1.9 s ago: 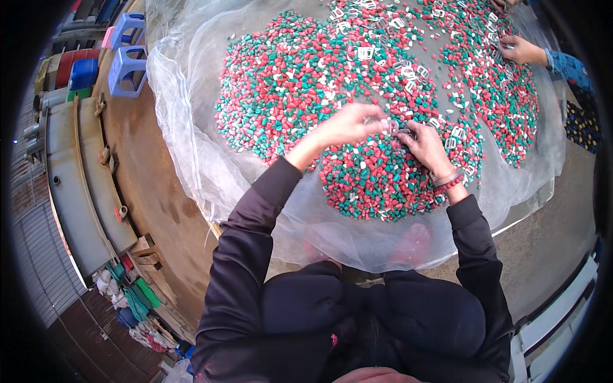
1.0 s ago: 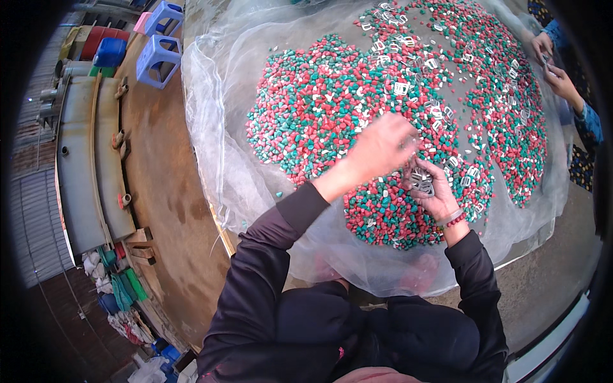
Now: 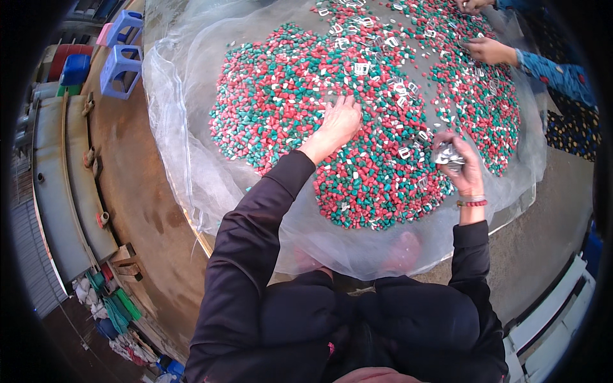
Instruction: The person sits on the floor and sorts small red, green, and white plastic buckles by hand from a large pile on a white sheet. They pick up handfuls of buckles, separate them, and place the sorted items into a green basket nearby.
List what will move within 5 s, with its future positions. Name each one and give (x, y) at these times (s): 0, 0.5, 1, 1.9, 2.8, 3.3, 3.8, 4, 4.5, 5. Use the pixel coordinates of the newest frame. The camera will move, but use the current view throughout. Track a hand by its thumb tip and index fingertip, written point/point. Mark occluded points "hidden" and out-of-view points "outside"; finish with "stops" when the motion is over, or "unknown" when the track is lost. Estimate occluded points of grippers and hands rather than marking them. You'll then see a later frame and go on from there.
handful of silver metal buckles: (447, 156) (454, 159) (407, 150) (473, 202) (452, 180) (364, 169) hidden hidden hidden hidden
small bunch of silver metal buckles: hidden hidden (347, 90) hidden (380, 144) (363, 170) hidden hidden hidden hidden
left hand: (358, 125)/(352, 111) (356, 126)/(356, 107) (342, 77)/(354, 90) (396, 134)/(388, 130) (384, 139)/(393, 139) (367, 144)/(386, 148) outside (383, 50)/(381, 42) (405, 157)/(411, 141) (387, 141)/(389, 135)
right hand: (457, 138)/(440, 133) (460, 158)/(447, 129) (403, 150)/(401, 132) (471, 183)/(468, 186) (462, 159)/(450, 157) (362, 178)/(357, 150) (480, 153)/(489, 137) (446, 179)/(468, 147) (419, 161)/(421, 152) (442, 152)/(454, 124)

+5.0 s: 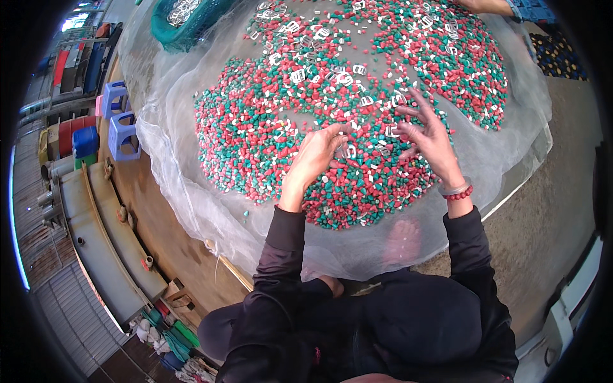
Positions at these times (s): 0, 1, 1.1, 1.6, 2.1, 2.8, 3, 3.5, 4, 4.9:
handful of silver metal buckles: hidden hidden hidden hidden (436, 145) (430, 135) (402, 143) hidden hidden (402, 147)
left hand: (342, 137)/(346, 130) (376, 145)/(363, 141) (378, 144)/(365, 141) (387, 148)/(388, 139) (326, 121)/(325, 107) (327, 115)/(318, 108) (317, 113)/(324, 123) (374, 138)/(366, 130) (342, 103)/(332, 112) (329, 90)/(326, 86)
right hand: (403, 129)/(409, 92) (409, 146)/(408, 131) (396, 146)/(396, 135) (414, 128)/(422, 140) (435, 128)/(421, 120) (431, 119)/(413, 99) (405, 121)/(390, 125) (392, 117)/(403, 111) (384, 137)/(386, 114) (398, 146)/(396, 133)

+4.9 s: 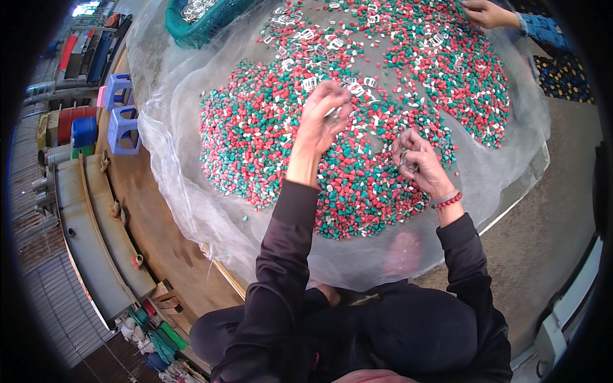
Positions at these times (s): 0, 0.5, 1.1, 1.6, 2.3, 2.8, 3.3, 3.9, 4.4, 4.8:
handful of silver metal buckles: (408, 160) (425, 158) (419, 157) (433, 159) (422, 160) (427, 169) (436, 167) hidden hidden hidden
left hand: (343, 100)/(340, 95) (381, 119)/(375, 120) (319, 93)/(314, 77) (356, 140)/(355, 137) (347, 135)/(351, 128) (365, 152)/(360, 139) (348, 140)/(345, 126) (309, 115)/(304, 114) (329, 109)/(317, 98) (358, 134)/(350, 128)
right hand: (404, 159)/(403, 146) (441, 133)/(412, 126) (422, 138)/(405, 129) (430, 135)/(418, 137) (411, 163)/(414, 162) (430, 141)/(426, 157) (436, 141)/(437, 158) (361, 192)/(346, 181) (430, 154)/(430, 139) (425, 152)/(428, 149)

